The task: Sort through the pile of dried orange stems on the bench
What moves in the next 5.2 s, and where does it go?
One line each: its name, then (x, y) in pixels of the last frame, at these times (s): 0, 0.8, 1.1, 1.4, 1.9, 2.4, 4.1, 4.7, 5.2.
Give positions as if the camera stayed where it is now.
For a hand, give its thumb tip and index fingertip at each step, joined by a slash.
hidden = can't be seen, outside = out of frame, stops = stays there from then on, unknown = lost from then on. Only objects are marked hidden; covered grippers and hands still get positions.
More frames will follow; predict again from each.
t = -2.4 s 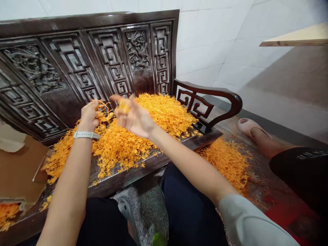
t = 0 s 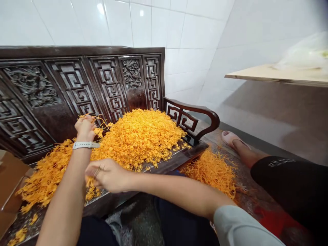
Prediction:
branched orange stem bunch: (91, 123) (90, 121) (95, 121) (112, 115) (113, 115) (94, 117) (100, 116) (100, 121) (88, 115)
left hand: (95, 116)/(90, 117) (96, 115)/(94, 117) (96, 108)/(96, 113) (117, 109)/(118, 113) (119, 115)/(120, 119) (92, 105)/(97, 109) (98, 105)/(101, 112) (95, 114)/(94, 113) (83, 109)/(84, 111)

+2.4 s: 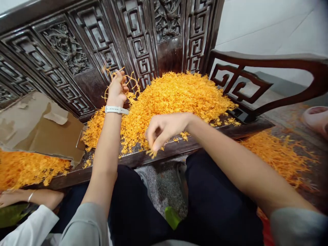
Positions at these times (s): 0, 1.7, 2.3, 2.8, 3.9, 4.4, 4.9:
branched orange stem bunch: (122, 82) (128, 79) (128, 86) (116, 79) (123, 78) (130, 78) (116, 85)
left hand: (119, 67)/(124, 71) (125, 63)/(128, 73) (123, 77)/(122, 76) (110, 72)/(112, 74) (130, 65)/(137, 61) (141, 76)/(144, 77) (122, 75)/(123, 73)
right hand: (157, 147)/(155, 145) (148, 89)/(149, 92) (129, 108)/(137, 108) (159, 78)/(154, 84) (148, 90)/(152, 94) (138, 110)/(147, 115) (153, 91)/(154, 93)

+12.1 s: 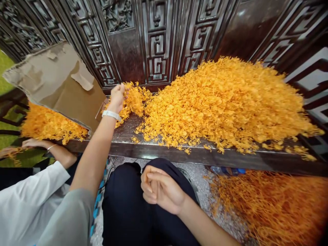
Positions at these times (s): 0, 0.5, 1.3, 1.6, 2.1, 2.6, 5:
orange sprig with florets: (130, 98) (133, 98) (162, 84) (202, 51) (282, 54) (281, 50) (180, 109)
left hand: (123, 82)/(124, 90) (129, 100)/(124, 103) (131, 109)/(126, 109) (139, 92)/(135, 86) (187, 97)/(177, 95) (180, 95)/(173, 87) (174, 107)/(166, 105)
right hand: (147, 175)/(147, 181) (142, 111)/(144, 101) (166, 85)/(167, 83) (206, 57)/(214, 56) (271, 61)/(292, 56) (266, 58)/(276, 49) (199, 103)/(187, 112)

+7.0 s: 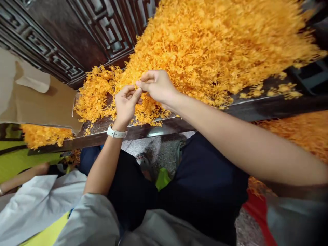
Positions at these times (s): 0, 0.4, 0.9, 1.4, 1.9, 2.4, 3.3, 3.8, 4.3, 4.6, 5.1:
left hand: (142, 87)/(139, 89) (129, 89)/(129, 92) (125, 83)/(130, 85) (127, 83)/(133, 86) (114, 99)/(111, 94) (105, 104)/(101, 106) (101, 92)/(104, 81) (98, 94)/(98, 86) (89, 89)/(92, 96) (97, 81)/(106, 95) (118, 86)/(119, 99)
right hand: (132, 80)/(141, 82) (130, 69)/(138, 75) (123, 88)/(130, 81) (122, 83)/(131, 81) (124, 77)/(134, 72) (128, 84)/(133, 80) (111, 96)/(107, 78) (96, 85)/(117, 94) unknown

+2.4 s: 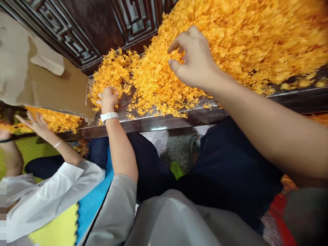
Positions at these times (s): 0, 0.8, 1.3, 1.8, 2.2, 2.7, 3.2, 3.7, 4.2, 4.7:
left hand: (122, 91)/(118, 93) (129, 72)/(134, 59) (120, 77)/(121, 67) (109, 71)/(112, 80) (125, 60)/(129, 79) (151, 66)/(145, 82) (117, 63)/(122, 81) (153, 64)/(151, 86) (152, 63)/(150, 85) unknown
right hand: (164, 63)/(171, 58) (146, 75)/(145, 53) (144, 54)/(155, 72) unknown

